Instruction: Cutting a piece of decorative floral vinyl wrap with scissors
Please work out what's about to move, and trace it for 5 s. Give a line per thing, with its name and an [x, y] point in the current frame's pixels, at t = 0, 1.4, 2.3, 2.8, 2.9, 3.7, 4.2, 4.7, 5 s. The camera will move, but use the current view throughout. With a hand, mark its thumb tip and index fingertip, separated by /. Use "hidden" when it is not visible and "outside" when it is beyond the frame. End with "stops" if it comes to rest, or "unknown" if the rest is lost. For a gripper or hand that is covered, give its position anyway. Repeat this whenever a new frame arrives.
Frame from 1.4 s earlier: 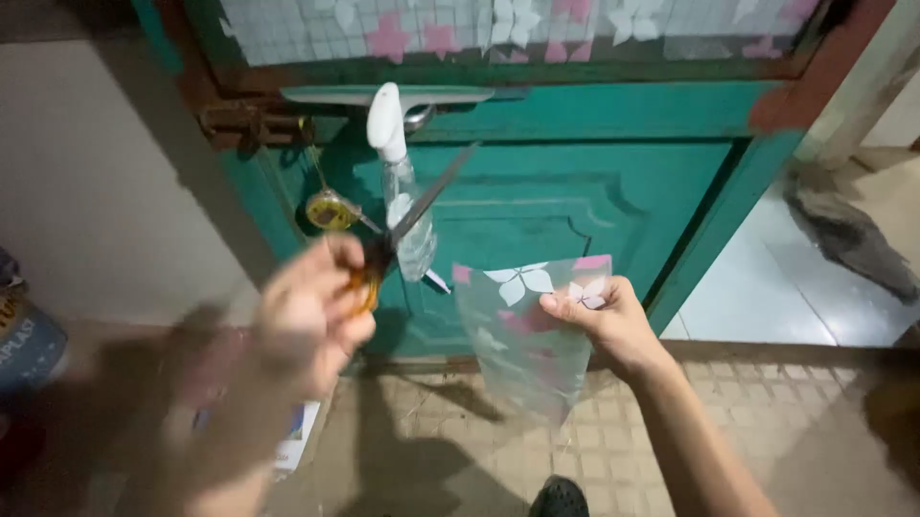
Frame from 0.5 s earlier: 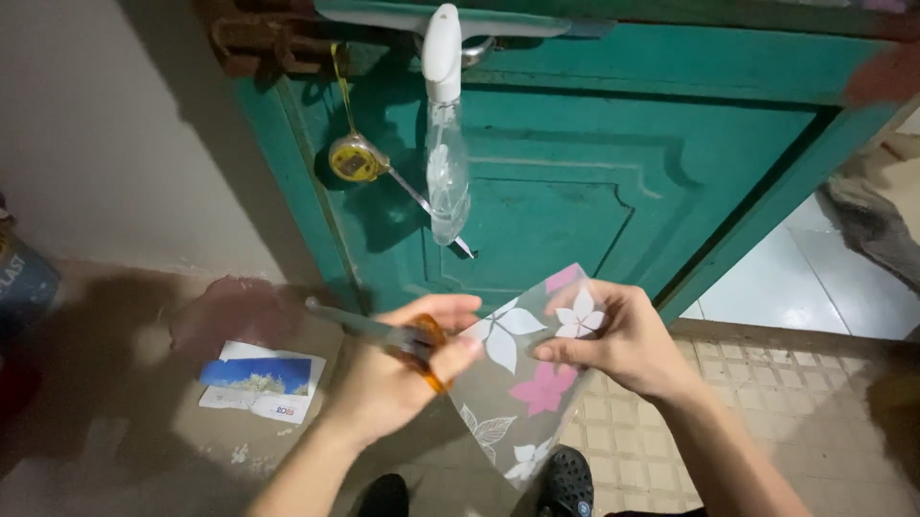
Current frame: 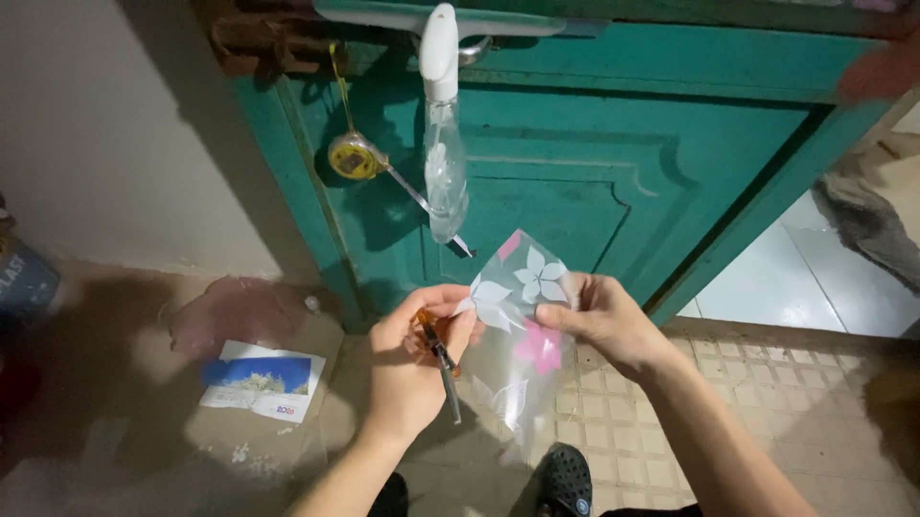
orange-handled scissors: [440, 359] [447, 357] [475, 350] [474, 348] [473, 345] [474, 344] [474, 338] stops
floral vinyl sheet: [517, 330] [595, 292] [602, 290] [596, 291] [597, 292] [592, 295] [579, 300] [569, 306] [562, 312]
left hand: [470, 314]/[471, 298] [466, 397]/[470, 371] [476, 393]/[480, 343] [478, 385]/[477, 341] [477, 385]/[472, 341] [477, 385]/[472, 339] [477, 380]/[473, 337] [473, 378]/[470, 333] [481, 376]/[475, 328]
right hand: [537, 315]/[542, 311] [616, 263]/[645, 257] [626, 260]/[658, 259] [616, 266]/[647, 263] [617, 266]/[650, 263] [610, 271]/[644, 270] [598, 278]/[628, 275] [570, 286]/[595, 272] [566, 292]/[587, 277]

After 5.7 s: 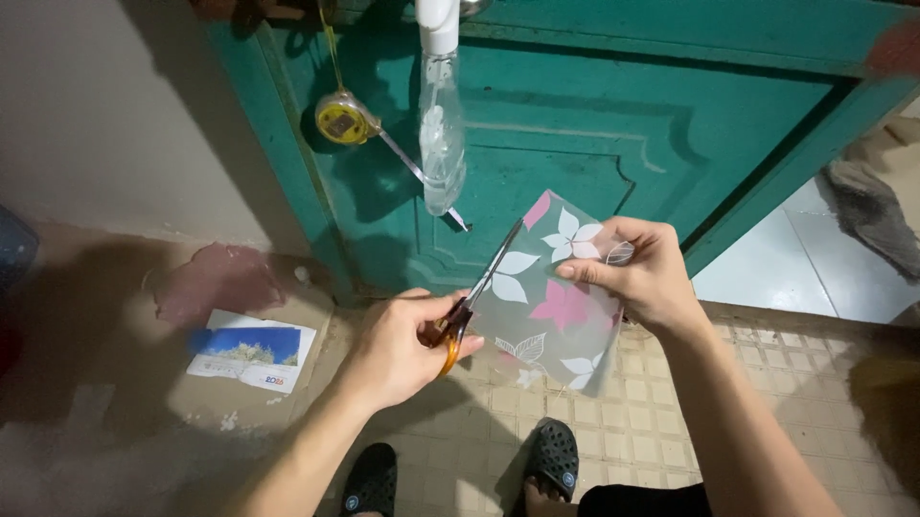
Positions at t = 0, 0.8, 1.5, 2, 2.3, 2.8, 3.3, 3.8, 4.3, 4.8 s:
orange-handled scissors: [469, 302] [468, 298] [425, 278] [455, 298] [464, 318] [463, 310] [489, 317] stops
floral vinyl sheet: [549, 293] [538, 302] [541, 302] [583, 339] [566, 346] [549, 339] [566, 318] [564, 326] stops
left hand: [476, 346]/[467, 295] [478, 345]/[468, 289] [458, 304]/[439, 262] [486, 349]/[479, 293] [504, 362]/[502, 315] [494, 340]/[492, 314] [508, 363]/[494, 312] [512, 362]/[490, 299] stops
right hand: [547, 272]/[569, 256] [535, 283]/[554, 265] [543, 281]/[561, 269] [588, 316]/[609, 308] [573, 323]/[578, 324] [545, 307]/[539, 292] [573, 275]/[579, 278] [568, 290]/[567, 282] [568, 289]/[571, 289] [562, 299]/[560, 289]

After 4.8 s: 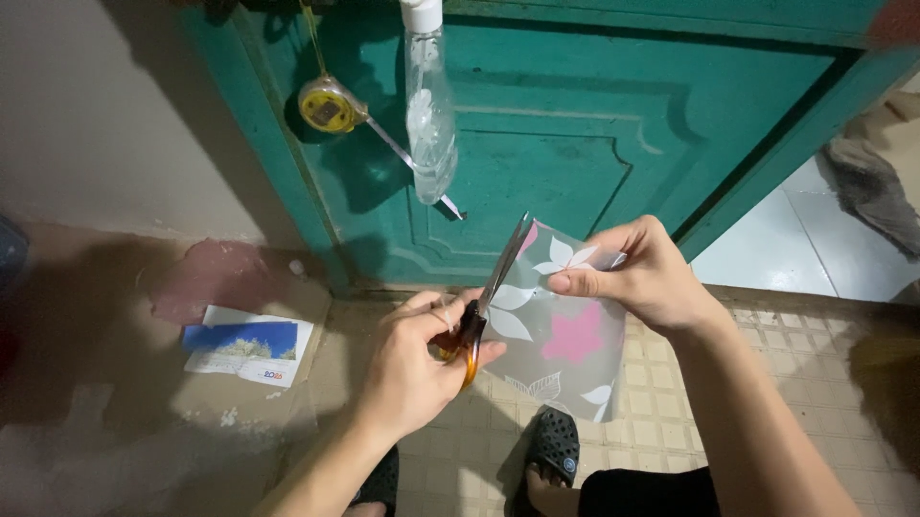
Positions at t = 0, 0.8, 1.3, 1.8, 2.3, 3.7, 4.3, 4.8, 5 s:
orange-handled scissors: [482, 304] [460, 289] [454, 296] [447, 298] [432, 292] [465, 319] stops
floral vinyl sheet: [555, 319] [553, 318] [586, 287] [572, 290] [578, 273] [594, 264] [594, 262] [585, 267] [584, 267]
left hand: [499, 351]/[486, 293] [488, 334]/[469, 281] [482, 343]/[477, 296] [489, 330]/[480, 300] [469, 323]/[461, 295] [474, 369]/[445, 358] [473, 362]/[466, 322] [470, 357]/[461, 301] [469, 360]/[462, 302]
right hand: [555, 287]/[553, 277] [562, 281]/[560, 275] [623, 242]/[629, 251] [592, 248]/[607, 260] [605, 228]/[623, 235] [628, 223]/[645, 225] [624, 223]/[643, 228] [602, 232]/[623, 223] [603, 232]/[623, 224]

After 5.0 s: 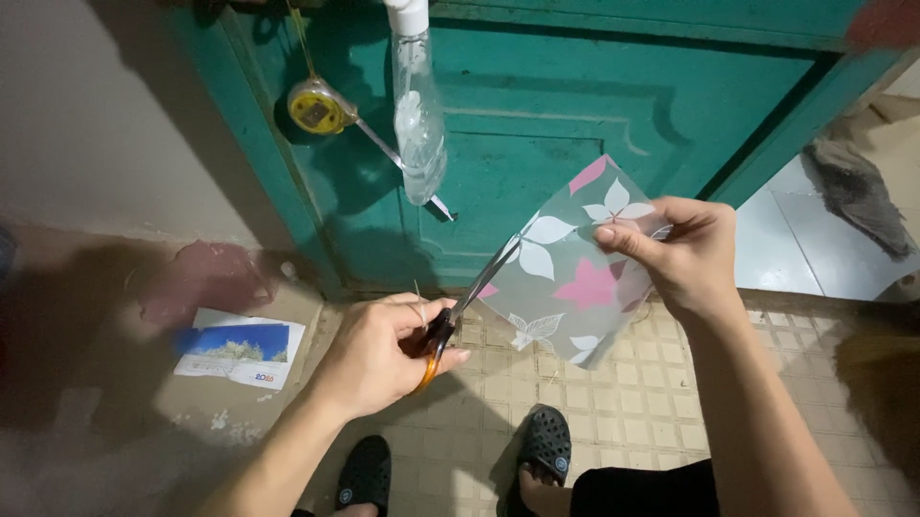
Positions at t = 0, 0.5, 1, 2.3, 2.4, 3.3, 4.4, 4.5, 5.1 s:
orange-handled scissors: [453, 313] [453, 311] [452, 309] [452, 308] [454, 307] [441, 295] [451, 300] stops
floral vinyl sheet: [574, 266] [564, 268] [551, 274] [538, 282] stops
right hand: [592, 231]/[611, 224] [580, 238]/[601, 228] [559, 246]/[579, 234] [539, 261]/[559, 248] [535, 264]/[555, 249] [546, 256]/[565, 247] [549, 260]/[568, 248] [555, 260]/[573, 248] [543, 260]/[563, 246]

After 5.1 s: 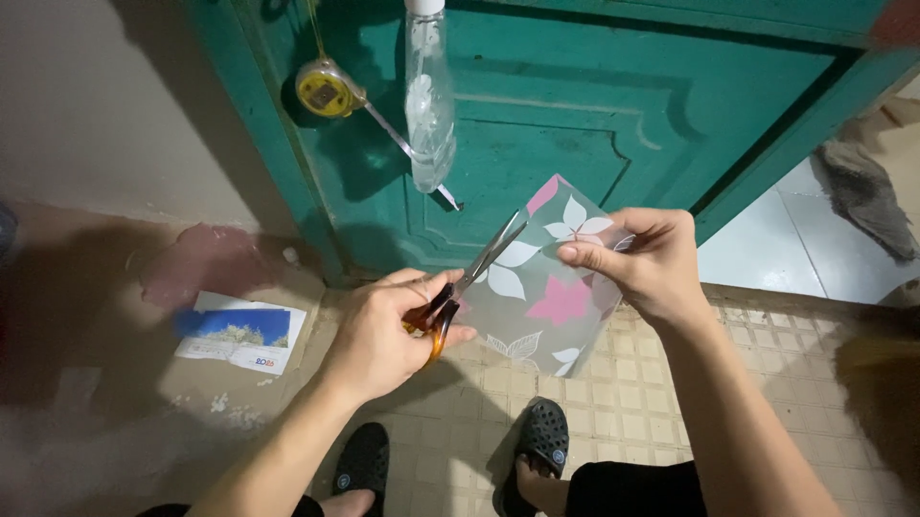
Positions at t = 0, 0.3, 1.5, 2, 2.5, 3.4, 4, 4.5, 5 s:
orange-handled scissors: [457, 289] [457, 289] [455, 288] [455, 286] [457, 285] [455, 282] [456, 281] [457, 280] [392, 251]
floral vinyl sheet: [543, 279] [543, 279] [533, 283] [529, 287] [527, 288] [523, 291] [520, 294] [516, 297] [532, 283]
left hand: [470, 339]/[464, 281] [473, 334]/[466, 277] [472, 333]/[457, 269] [475, 338]/[457, 274] [477, 336]/[459, 271] [476, 331]/[460, 267] [477, 324]/[459, 264] [482, 326]/[465, 264] [432, 277]/[409, 234]
right hand: [552, 251]/[572, 239] [549, 252]/[571, 239] [529, 259]/[549, 245] [521, 265]/[541, 250] [519, 267]/[538, 252] [511, 272]/[530, 257] [506, 274]/[525, 262] [503, 276]/[519, 264] [540, 254]/[562, 248]

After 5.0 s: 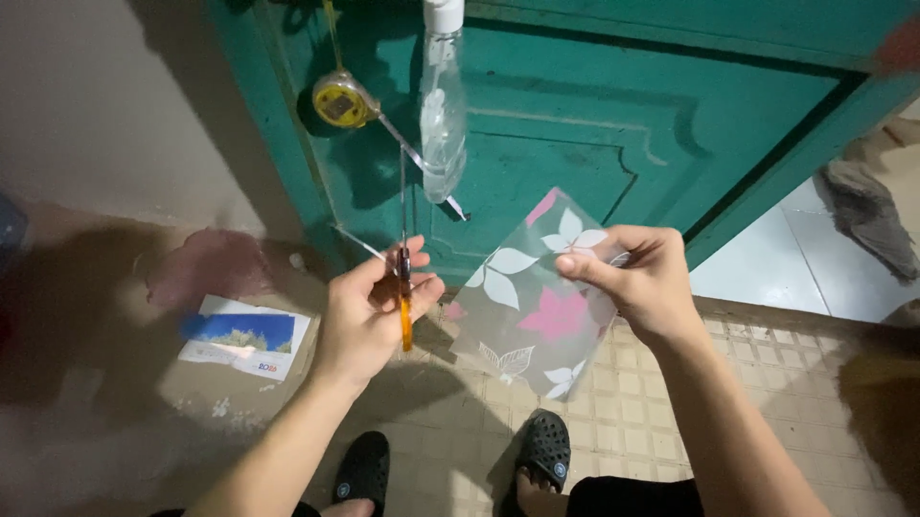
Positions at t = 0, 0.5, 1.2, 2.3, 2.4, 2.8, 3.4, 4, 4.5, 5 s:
orange-handled scissors: [404, 261] [422, 261] [356, 252] [420, 283] [417, 282] [401, 273] [421, 287] [444, 303] [477, 333] [477, 324]
floral vinyl sheet: [542, 296] [524, 291] [502, 300] [484, 283] [476, 290] [460, 301] [470, 336] [567, 245] [606, 234] [593, 246]
left hand: [443, 288]/[421, 244] [468, 295]/[442, 248] [412, 276]/[388, 233] [467, 317]/[455, 278] [465, 315]/[449, 275] [450, 309]/[443, 258] [461, 323]/[457, 276] [482, 341]/[475, 291] [510, 372]/[495, 336] [505, 370]/[485, 303]
right hand: [550, 267]/[572, 262] [542, 270]/[561, 273] [529, 299]/[551, 310] [516, 318]/[491, 298] [527, 313]/[482, 295] [491, 380]/[463, 274] [487, 297]/[432, 276] [581, 251]/[580, 236] [603, 234]/[607, 220] [594, 239]/[595, 224]

